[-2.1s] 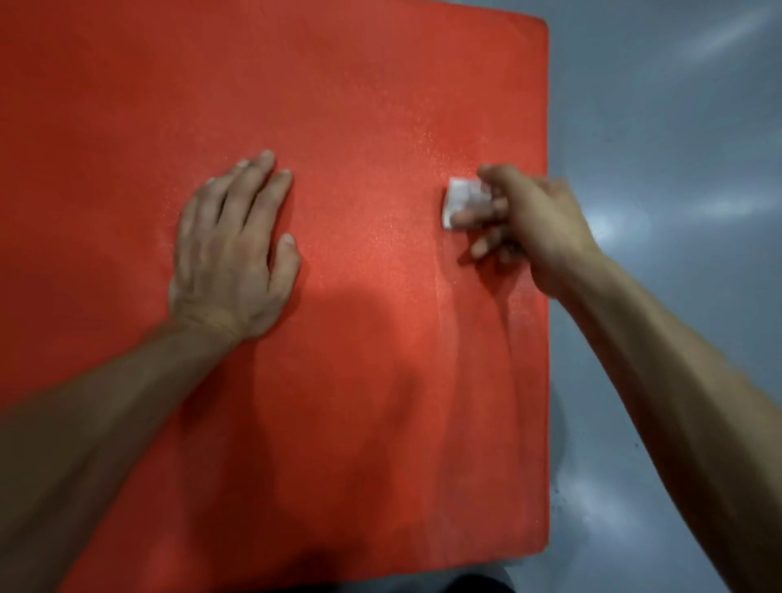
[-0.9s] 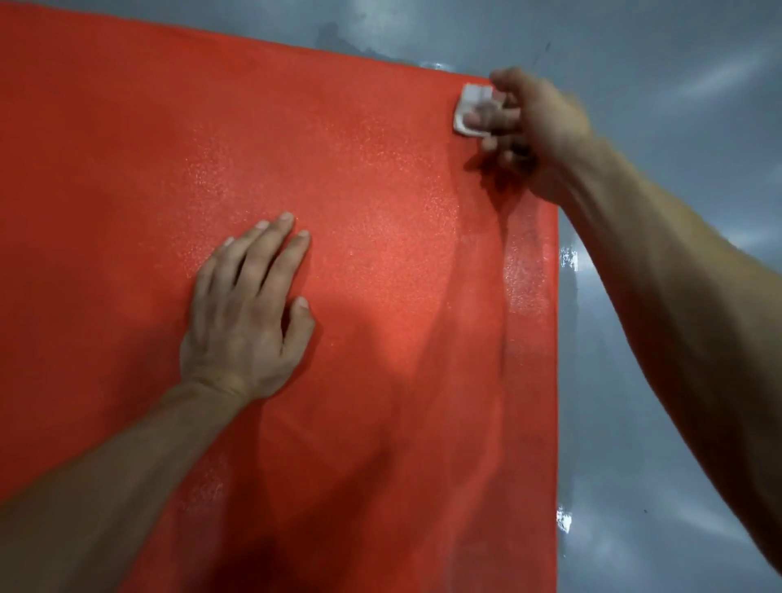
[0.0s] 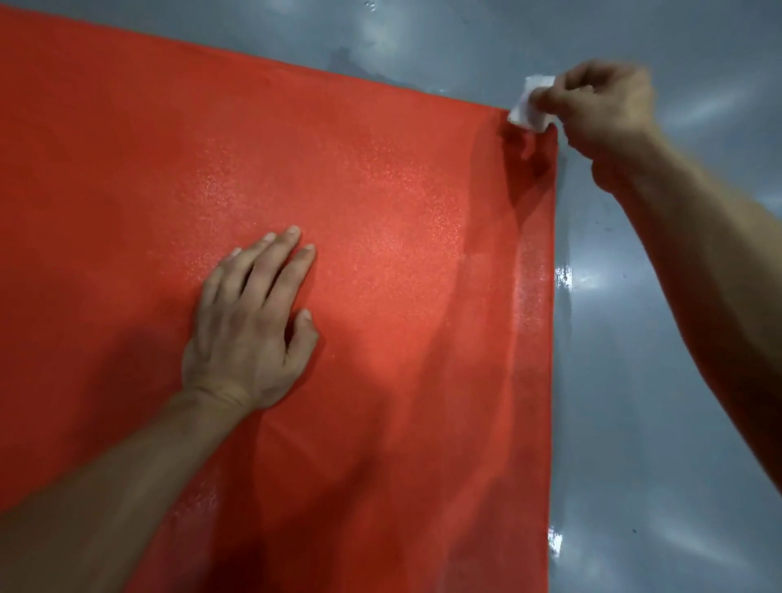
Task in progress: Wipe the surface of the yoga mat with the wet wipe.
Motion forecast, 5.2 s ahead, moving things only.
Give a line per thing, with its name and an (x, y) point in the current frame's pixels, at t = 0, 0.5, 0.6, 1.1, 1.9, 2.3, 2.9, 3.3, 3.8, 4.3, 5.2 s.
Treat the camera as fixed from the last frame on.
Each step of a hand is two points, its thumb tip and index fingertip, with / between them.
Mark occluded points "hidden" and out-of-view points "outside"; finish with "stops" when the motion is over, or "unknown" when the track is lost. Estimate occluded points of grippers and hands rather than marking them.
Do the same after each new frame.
white wet wipe: (530, 104) (439, 102) (466, 99) (401, 94) (436, 154) (439, 161) (429, 294) (434, 293) (428, 356) (422, 407) (426, 439)
right hand: (534, 102)/(553, 98) (445, 106)/(442, 107) (477, 100)/(476, 100) (414, 94)/(410, 88) (438, 159)/(429, 154) (444, 163)/(430, 158) (444, 297)/(428, 298) (442, 297)/(430, 296) (444, 362)/(424, 365) (444, 411)/(419, 418) (437, 438)/(417, 436)

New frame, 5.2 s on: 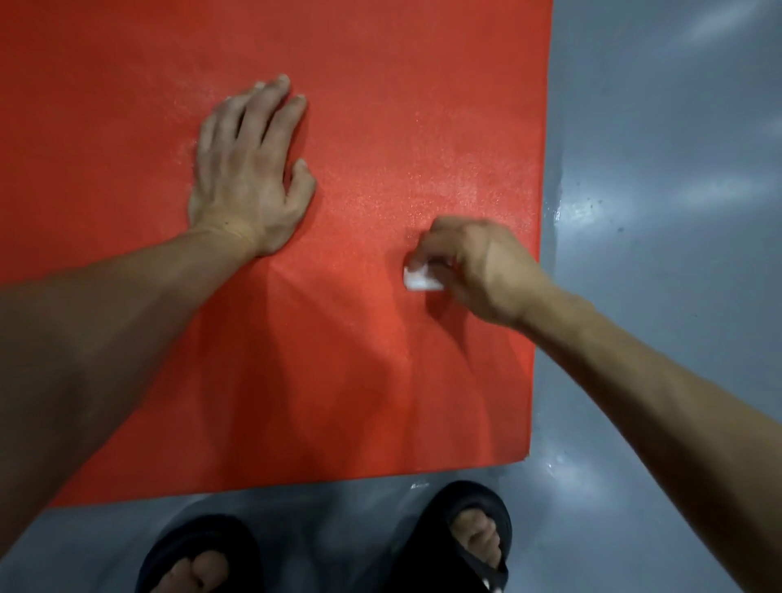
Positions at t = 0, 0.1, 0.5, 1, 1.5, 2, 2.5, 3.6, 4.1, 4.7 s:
white wet wipe: (422, 279) (423, 356) (424, 309) (421, 335) (430, 386) (426, 424) (347, 520) (400, 472) (500, 471) (356, 484)
left hand: (301, 159)/(290, 92) (301, 158)/(288, 93) (301, 159)/(288, 91) (303, 170)/(294, 108) (249, 313)/(254, 256) (224, 380)/(234, 332) (178, 414)/(189, 359) (158, 416)/(170, 368) (153, 416)/(166, 370) (140, 415)/(155, 369)
right hand: (432, 276)/(413, 277) (440, 364)/(417, 358) (443, 318)/(422, 315) (432, 334)/(415, 336) (435, 382)/(428, 375) (424, 418)/(430, 413) (357, 527)/(348, 516) (399, 482)/(397, 488) (494, 475)/(506, 490) (356, 497)/(359, 504)

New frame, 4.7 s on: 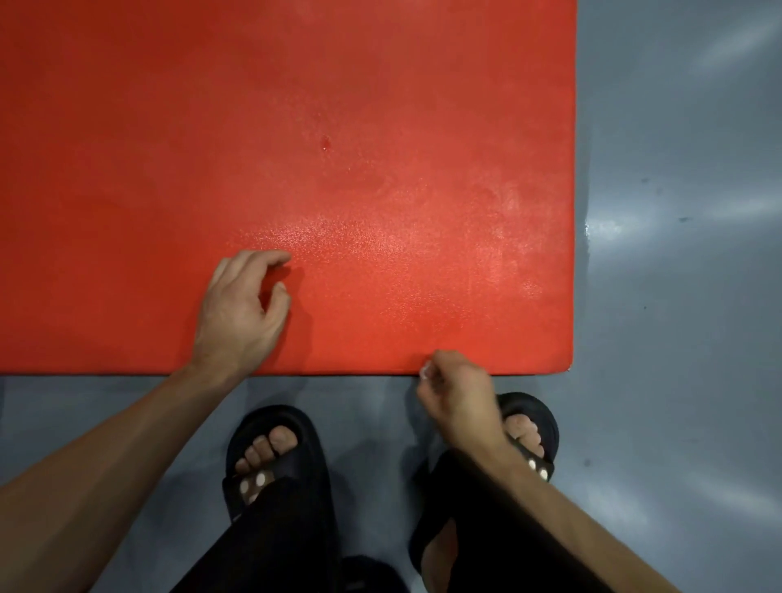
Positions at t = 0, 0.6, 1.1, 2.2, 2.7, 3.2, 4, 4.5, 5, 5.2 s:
white wet wipe: (426, 370) (293, 360) (468, 358) (439, 225) (439, 208) (447, 191) (460, 218) (460, 178) (452, 110) (450, 106)
left hand: (278, 285)/(285, 258) (264, 296)/(272, 266) (309, 273)/(318, 247) (312, 266)/(321, 242) (323, 260)/(331, 234) (329, 241)/(337, 214) (330, 99)/(328, 72) stops
right hand: (426, 382)/(429, 384) (299, 372)/(298, 366) (482, 369)/(474, 360) (446, 223)/(441, 223) (447, 207)/(443, 204) (453, 190)/(450, 189) (460, 226)/(464, 219) (459, 184)/(465, 177) (453, 111)/(454, 105) (451, 103)/(451, 98)

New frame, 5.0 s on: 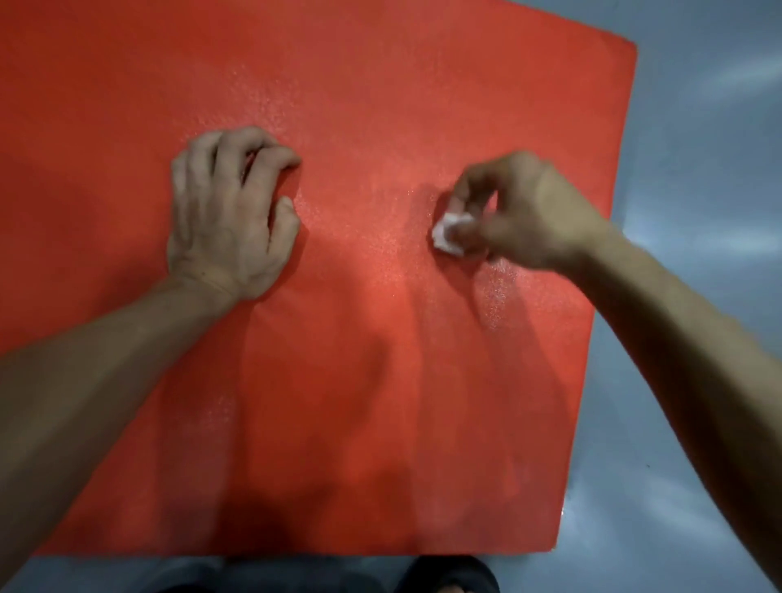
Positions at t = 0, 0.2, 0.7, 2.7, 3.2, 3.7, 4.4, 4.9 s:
white wet wipe: (451, 232) (448, 217) (455, 184) hidden hidden hidden (421, 16) (416, 45)
right hand: (452, 232)/(454, 227) (450, 213)/(452, 209) (455, 188)/(459, 181) unknown

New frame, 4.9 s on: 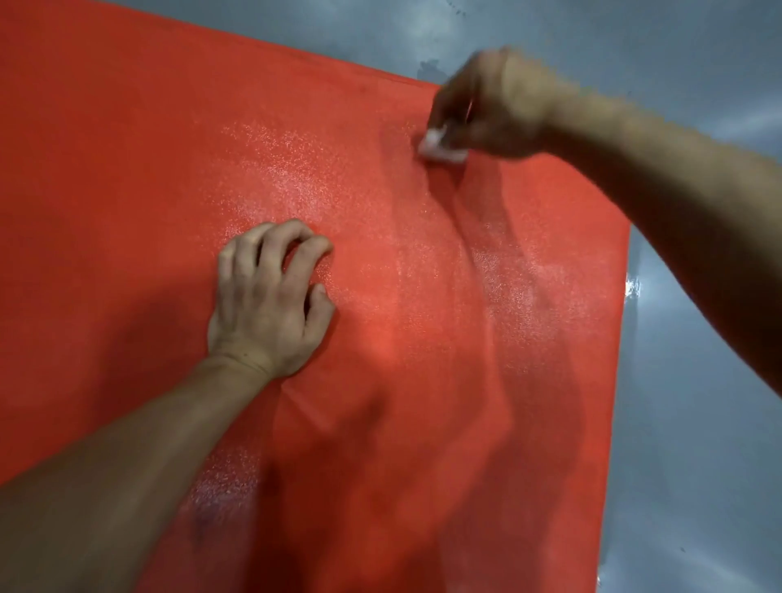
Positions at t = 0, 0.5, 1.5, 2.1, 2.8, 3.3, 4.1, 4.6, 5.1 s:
white wet wipe: (440, 148) (436, 205) (427, 405) (421, 335) (418, 333) (414, 403) (417, 392) (417, 459) (391, 558)
left hand: (318, 285)/(316, 245) (317, 285)/(317, 243) (318, 283)/(316, 240) (319, 283)/(315, 241) (319, 283)/(316, 242) (320, 283)/(316, 241) (318, 287)/(316, 244) (281, 428)/(289, 369) (192, 539)/(214, 473)
right hand: (450, 139)/(438, 134) (429, 207)/(435, 206) (438, 410)/(426, 415) (415, 338)/(425, 344) (426, 340)/(414, 339) (412, 401)/(407, 399) (401, 382)/(414, 375) (401, 456)/(408, 441) (376, 559)/(393, 542)

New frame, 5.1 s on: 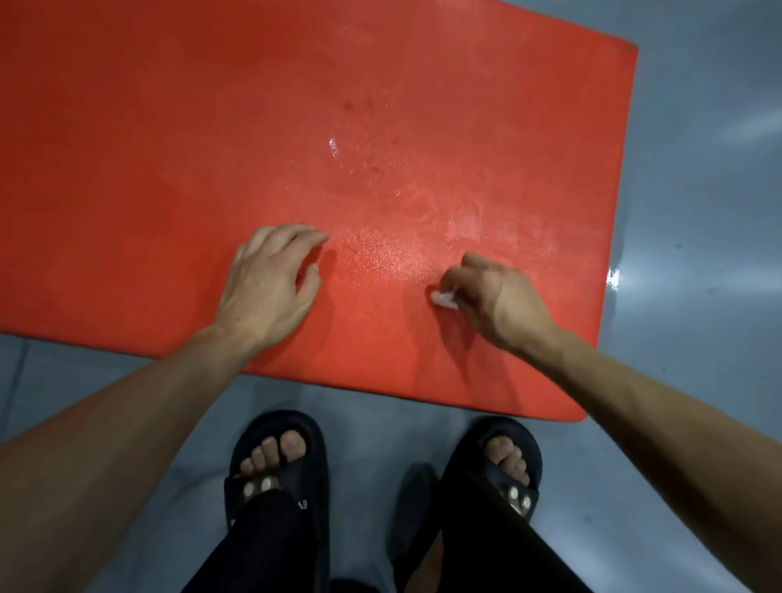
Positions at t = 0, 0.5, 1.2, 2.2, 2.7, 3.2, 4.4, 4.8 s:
white wet wipe: (445, 298) (488, 342) (398, 378) (440, 373) (399, 378) (415, 355) (430, 152) (432, 179)
left hand: (312, 268)/(322, 237) (308, 305)/(321, 277) (302, 302)/(313, 277) (285, 299)/(296, 273) (313, 287)/(323, 265) (318, 274)/(328, 253) (327, 237)/(339, 226) (333, 195)/(344, 178)
right hand: (436, 292)/(445, 293) (485, 334)/(493, 336) (402, 379)/(405, 374) (441, 370)/(451, 373) (406, 377)/(402, 370) (416, 357)/(423, 352) (433, 145)/(438, 141) (435, 175)/(439, 172)

